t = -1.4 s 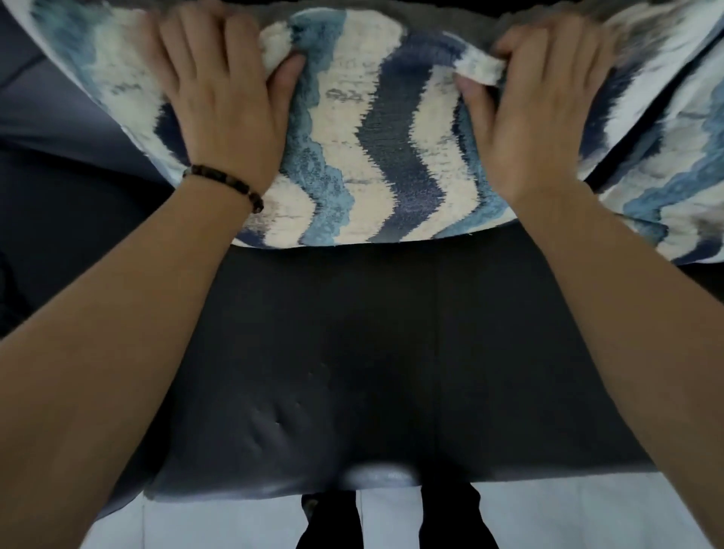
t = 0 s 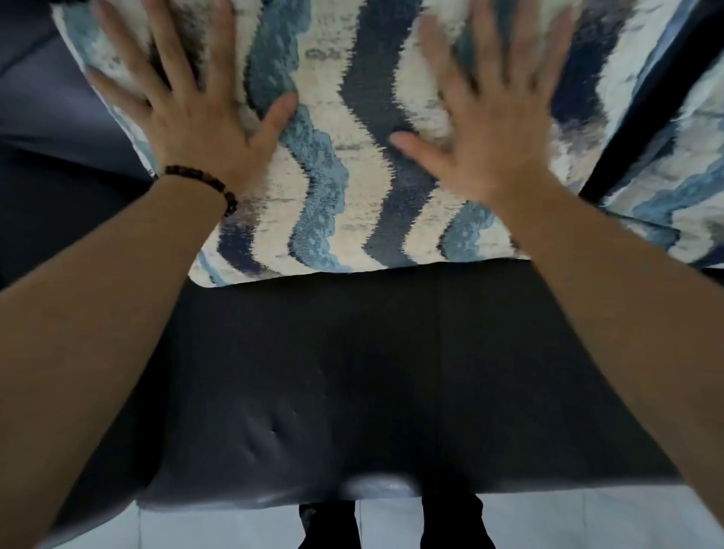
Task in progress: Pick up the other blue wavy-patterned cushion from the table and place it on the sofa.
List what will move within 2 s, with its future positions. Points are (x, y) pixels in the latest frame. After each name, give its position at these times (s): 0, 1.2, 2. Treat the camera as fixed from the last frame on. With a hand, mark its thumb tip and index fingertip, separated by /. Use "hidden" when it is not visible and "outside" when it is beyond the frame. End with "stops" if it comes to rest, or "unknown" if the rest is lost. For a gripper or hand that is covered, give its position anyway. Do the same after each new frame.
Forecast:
blue wavy-patterned cushion: (362, 119) (369, 153) (371, 154)
left hand: (287, 88)/(213, 1) (243, 216)/(201, 230) (322, 244)/(259, 201)
right hand: (395, 131)/(431, 17) (475, 210)/(546, 194) (418, 245)/(472, 179)

